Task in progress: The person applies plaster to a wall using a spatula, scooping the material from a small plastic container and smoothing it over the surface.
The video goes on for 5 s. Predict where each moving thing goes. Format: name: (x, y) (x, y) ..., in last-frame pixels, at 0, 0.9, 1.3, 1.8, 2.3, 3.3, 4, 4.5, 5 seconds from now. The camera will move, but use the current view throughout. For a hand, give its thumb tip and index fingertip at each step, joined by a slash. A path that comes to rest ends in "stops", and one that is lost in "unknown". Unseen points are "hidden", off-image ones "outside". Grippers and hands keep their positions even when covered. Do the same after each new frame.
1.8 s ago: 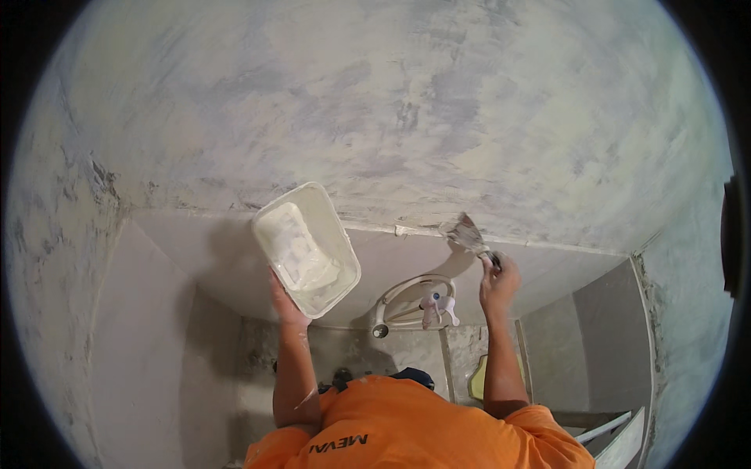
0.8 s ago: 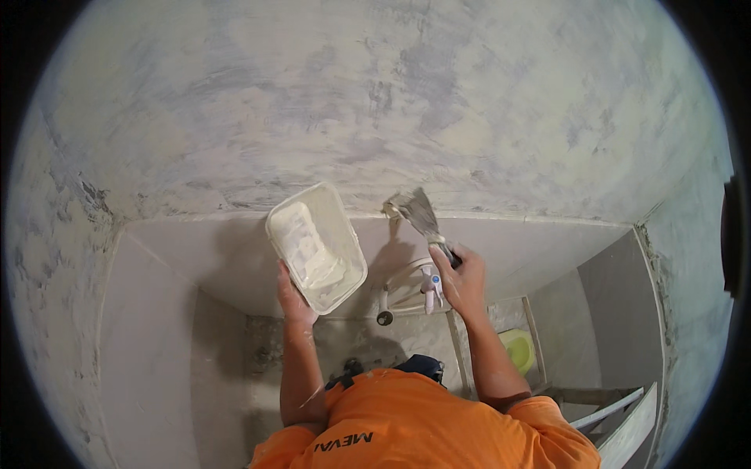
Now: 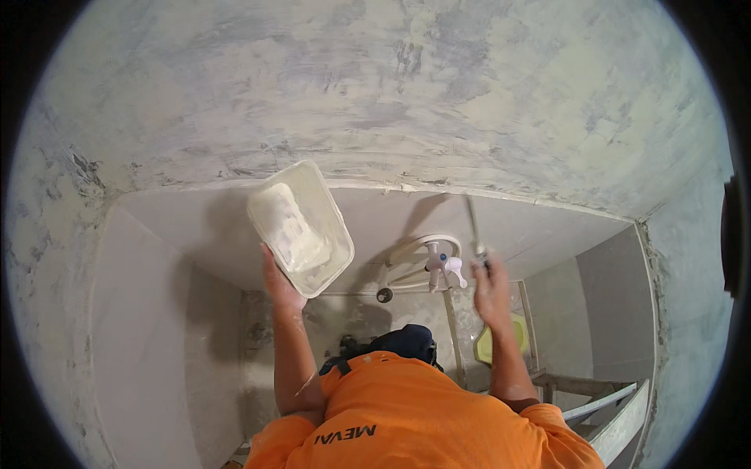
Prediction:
putty knife with grey and red handle: (479, 240) (413, 246) (409, 238) (451, 179) (435, 232) (455, 221) (461, 159) (499, 173) (447, 220)
left hand: (259, 246)/(281, 226) (264, 239)/(285, 223) (263, 237)/(285, 222) (271, 236)/(284, 219) (252, 250)/(272, 231) (268, 237)/(287, 223) (266, 233)/(289, 217) stops
right hand: (471, 261)/(475, 255) (405, 254)/(402, 257) (404, 241)/(399, 246) (461, 167)/(446, 173) (441, 219)/(429, 226) (459, 214)/(447, 217) (468, 151)/(464, 158) (507, 165)/(495, 168) (451, 202)/(441, 210)

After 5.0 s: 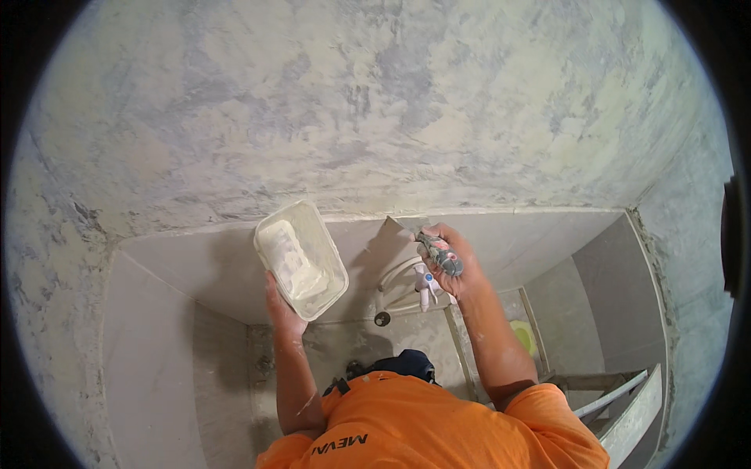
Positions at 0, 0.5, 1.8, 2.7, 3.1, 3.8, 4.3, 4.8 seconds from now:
white plastic plaster container: (302, 259) (290, 257) (272, 276) (240, 289) (234, 291) (236, 289) (234, 280) (238, 295)
putty knife with grey and red handle: (428, 243) (431, 190) (370, 268) (329, 218) (346, 178) (327, 255) (335, 197) (321, 264)
left hand: (264, 271)/(286, 256) (255, 273)/(275, 254) (243, 296)/(257, 277) (222, 310)/(223, 290) (210, 315)/(220, 289) (209, 312)/(221, 287) (208, 306)/(219, 281) (210, 319)/(223, 294)
right hand: (430, 225)/(422, 234) (437, 187)/(427, 190) (371, 269)/(364, 275) (331, 202)/(328, 211) (347, 172)/(349, 174) (327, 244)/(323, 251) (338, 189)/(335, 196) (320, 261)/(311, 265)

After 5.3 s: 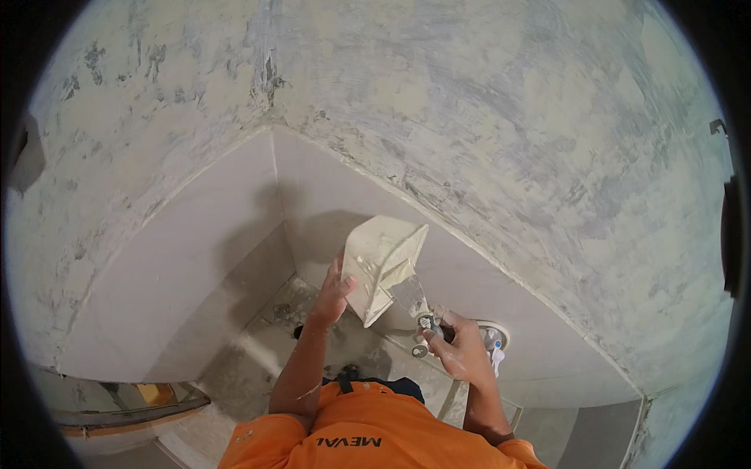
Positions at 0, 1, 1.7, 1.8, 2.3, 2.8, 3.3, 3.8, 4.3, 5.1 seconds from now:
white plastic plaster container: (380, 265) (403, 297) (408, 271) (406, 266) (333, 233) (328, 215) (327, 232) (325, 211) (324, 217) (284, 189)
putty knife with grey and red handle: (424, 315) (448, 340) (464, 316) (461, 305) (435, 249) (470, 176) (436, 273) (451, 255) (475, 257) (443, 218)
left hand: (349, 273)/(351, 249) (373, 297)/(393, 293) (373, 267)/(397, 267) (367, 260)/(389, 260) (301, 225)/(327, 224) (296, 207)/(319, 201) (296, 221)/(319, 221) (293, 196)/(322, 197) (294, 202)/(320, 203) (254, 179)/(281, 175)
right hand: (431, 331)/(425, 326) (456, 351)/(448, 351) (464, 326)/(452, 320) (459, 312)/(447, 308) (443, 243)/(430, 243) (473, 171)/(476, 175) (438, 269)/(426, 269) (460, 244)/(448, 243) (480, 251)/(464, 251) (407, 211)/(441, 218)

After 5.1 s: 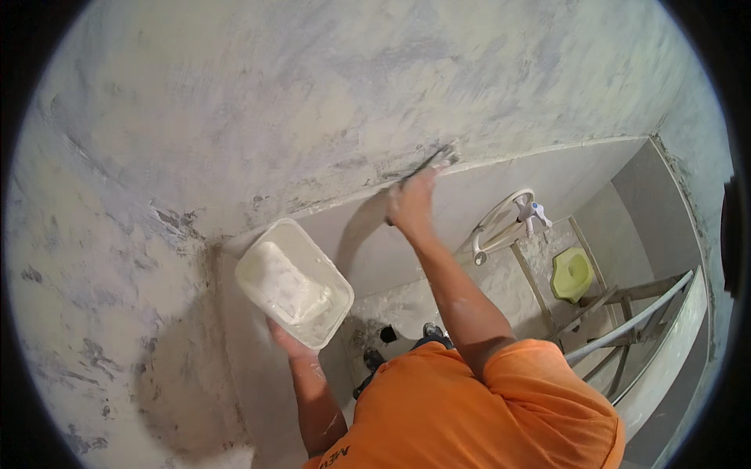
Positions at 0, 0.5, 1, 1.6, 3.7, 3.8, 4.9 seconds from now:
white plastic plaster container: (295, 284) (291, 277) (284, 276) (387, 243) (395, 182) (389, 184) (313, 229)
putty knife with grey and red handle: (422, 168) (456, 197) (368, 232) (478, 237) (492, 128) (487, 122) (436, 62)
left hand: (268, 307)/(277, 277) (265, 303)/(273, 273) (263, 303)/(270, 275) (345, 255)/(368, 239) (338, 200)/(377, 179) (331, 204)/(370, 182) (271, 259)/(295, 225)
right hand: (392, 191)/(421, 169) (445, 216)/(448, 198) (380, 247)/(380, 233) (488, 266)/(491, 241) (521, 148)/(488, 151) (516, 141)/(483, 142) (424, 113)/(435, 64)

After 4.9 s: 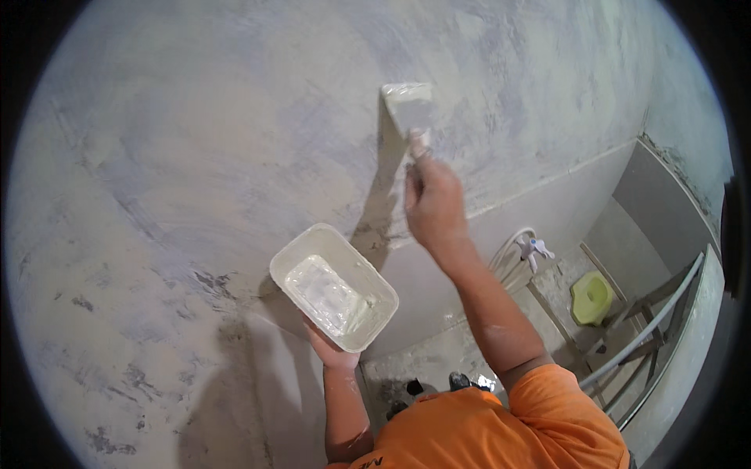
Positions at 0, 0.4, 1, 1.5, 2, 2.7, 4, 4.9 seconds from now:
white plastic plaster container: (334, 287) (332, 290) (344, 282) (361, 279) (396, 257) (449, 223) (472, 190) (440, 180)
putty knife with grey and red handle: (417, 138) (436, 238) (435, 248) (424, 243) (559, 149) (590, 124) (587, 109) (548, 110)
left hand: (300, 312)/(319, 284) (301, 314)/(318, 290) (309, 303)/(326, 281) (325, 298)/(343, 277) unknown
right hand: (414, 182)/(416, 141) (437, 262)/(437, 232) (433, 273)/(440, 238) (429, 273)/(433, 235) (546, 166)/(557, 148) (580, 135)/(587, 128) (578, 110)/(581, 108) (546, 114)/(555, 102)

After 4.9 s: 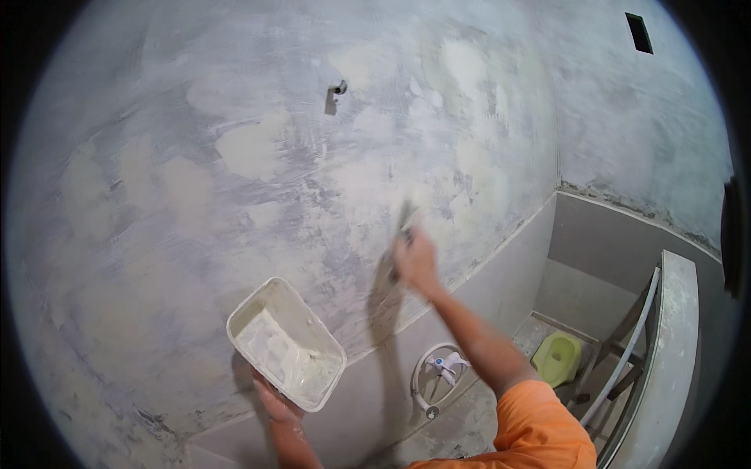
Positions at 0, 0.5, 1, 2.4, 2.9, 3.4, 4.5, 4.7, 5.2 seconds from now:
white plastic plaster container: (286, 344) (271, 333) (261, 337) (264, 346) (257, 348) (242, 353) (238, 357) (241, 353) (237, 350)
putty knife with grey and red handle: (407, 233) (360, 263) (340, 243) (296, 223) (298, 200) (274, 205) (258, 247) (257, 163) (232, 167)
left hand: (248, 372)/(264, 339) (232, 360)/(249, 332) (223, 367)/(240, 338) (226, 375)/(242, 347) (221, 379)/(238, 350) (207, 382)/(223, 354) (205, 391)/(218, 361) (207, 383)/(221, 355) (202, 380)/(218, 351)
right hand: (402, 240)/(417, 220) (356, 281)/(372, 241) (341, 263)/(353, 218) (306, 247)/(299, 221) (302, 228)/(293, 192) (275, 234)/(271, 204) (258, 259)/(251, 237) (252, 191)/(251, 169) (226, 199)/(219, 163)

